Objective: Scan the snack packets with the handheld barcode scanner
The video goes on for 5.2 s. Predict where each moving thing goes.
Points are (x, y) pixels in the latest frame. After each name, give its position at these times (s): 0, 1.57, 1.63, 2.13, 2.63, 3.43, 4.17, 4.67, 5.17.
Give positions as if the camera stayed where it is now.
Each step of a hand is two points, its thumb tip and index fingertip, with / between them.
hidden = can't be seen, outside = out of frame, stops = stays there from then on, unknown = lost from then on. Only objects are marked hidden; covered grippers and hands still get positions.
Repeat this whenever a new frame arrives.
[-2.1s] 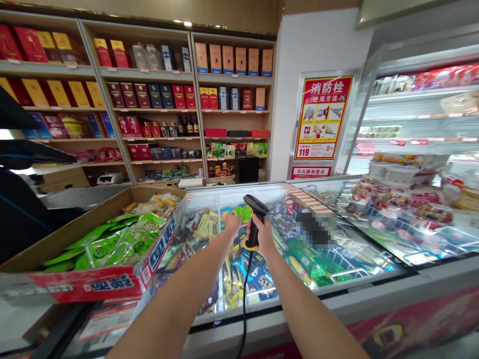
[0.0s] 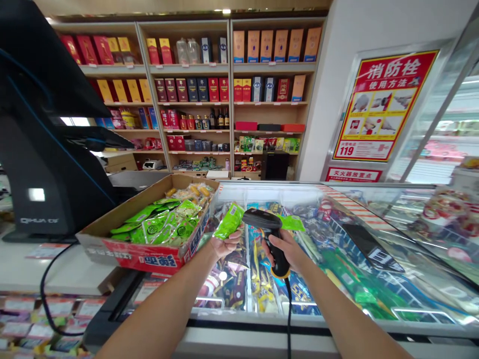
black handheld barcode scanner: (271, 236) (337, 244) (333, 243) (263, 227) (262, 232) (263, 233) (261, 235) (271, 227) (338, 237)
green snack packet: (229, 221) (293, 224) (292, 225) (290, 224) (290, 224) (290, 224) (290, 224) (290, 224) hidden
green snack packet: hidden hidden hidden hidden hidden (216, 223) (221, 224) (232, 224) (284, 218)
left hand: (236, 223)/(241, 224) (278, 230)/(281, 227) (276, 230)/(279, 226) (205, 203)/(204, 202) unknown
right hand: (267, 236)/(264, 236) (323, 235)/(330, 244) (319, 234)/(326, 242) (253, 221)/(259, 227) (253, 230)/(257, 234) (258, 232)/(254, 230) (253, 238)/(257, 241) (263, 227)/(266, 229) (325, 231)/(329, 237)

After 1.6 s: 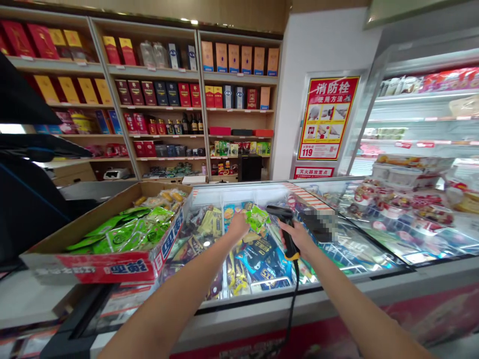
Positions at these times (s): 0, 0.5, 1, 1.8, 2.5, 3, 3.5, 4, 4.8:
black handheld barcode scanner: (285, 227) (231, 223) (230, 227) (230, 227) (228, 229) (237, 221) (288, 221) (285, 221) (231, 225)
green snack packet: hidden hidden hidden (186, 223) (191, 224) (202, 223) (250, 213) (254, 211) (248, 214)
left hand: (246, 225)/(248, 221) (177, 208)/(176, 207) unknown
right hand: (275, 222)/(281, 228) (222, 218)/(227, 224) (222, 226)/(227, 230) (225, 227)/(223, 226) (221, 233)/(226, 235) (230, 222)/(234, 224) (278, 219)/(282, 223) (276, 218)/(278, 220) (223, 223)/(227, 226)

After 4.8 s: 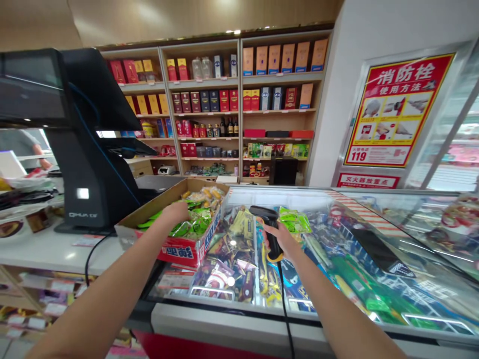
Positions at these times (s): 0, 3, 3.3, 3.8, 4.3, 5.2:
black handheld barcode scanner: (270, 228) (306, 225) (275, 222) (270, 231) (273, 228) (264, 240)
green snack packet: hidden hidden hidden (199, 219) (207, 219) (224, 219)
left hand: (189, 218)/(187, 216) (266, 211)/(265, 209) (229, 207)/(228, 207) (197, 229)/(198, 225) unknown
right hand: (262, 225)/(265, 229) (294, 219)/(298, 225) (266, 217)/(270, 225) (261, 229)/(264, 232) (267, 226)/(267, 227) (258, 249)/(258, 246)

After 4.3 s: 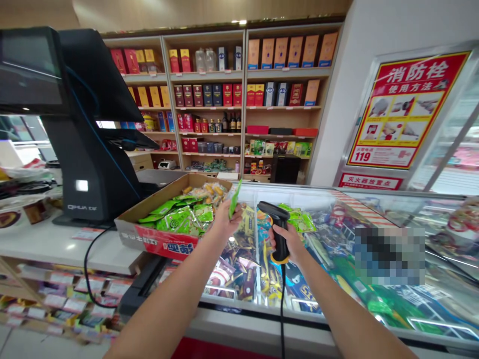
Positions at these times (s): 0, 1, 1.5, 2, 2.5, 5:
black handheld barcode scanner: (278, 227) (269, 240) (270, 240) (307, 224) (308, 229) (267, 236)
green snack packet: (211, 216) (227, 217) (227, 218) (268, 215) (279, 220) hidden
right hand: (272, 226)/(271, 227) (263, 249)/(262, 246) (263, 247)/(265, 248) (294, 220)/(301, 226) (294, 223)/(302, 230) (262, 240)/(262, 239)

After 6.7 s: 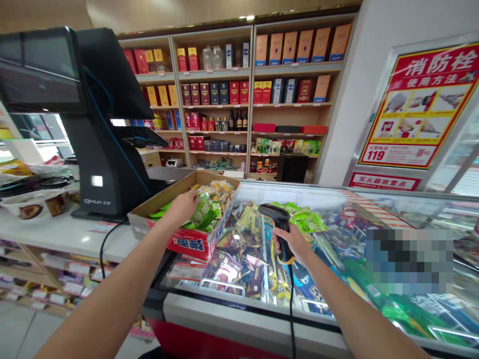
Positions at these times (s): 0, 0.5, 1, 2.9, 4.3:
black handheld barcode scanner: (281, 227) (288, 222) (277, 233) (306, 215) (286, 225)
green snack packet: (201, 207) (245, 210) (235, 225) hidden hidden
left hand: (199, 202)/(198, 204) (245, 192)/(245, 197) (237, 207)/(245, 212) unknown
right hand: (271, 228)/(274, 231) (280, 221)/(281, 223) (272, 239)/(272, 238) (296, 209)/(299, 214) (278, 226)/(278, 227)

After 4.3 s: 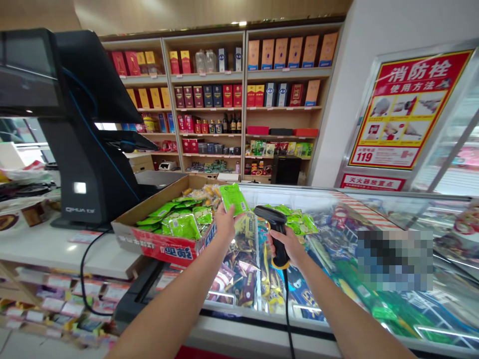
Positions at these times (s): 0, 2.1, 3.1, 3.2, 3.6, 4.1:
black handheld barcode scanner: (276, 230) (276, 221) (272, 225) (272, 225) (273, 223) (266, 228)
green snack packet: (234, 199) (251, 218) (251, 218) (251, 218) (251, 218) hidden
green snack packet: hidden hidden hidden (205, 200) (233, 184) (241, 205)
left hand: (234, 204)/(232, 202) (226, 205)/(224, 203) (208, 216)/(208, 215) (206, 201)/(205, 202) (225, 187)/(225, 186) (234, 207)/(234, 209)
right hand: (268, 232)/(268, 233) (268, 216)/(271, 221) (262, 224)/(267, 228) (262, 224)/(267, 229) (264, 221)/(267, 226) (262, 239)/(265, 236)

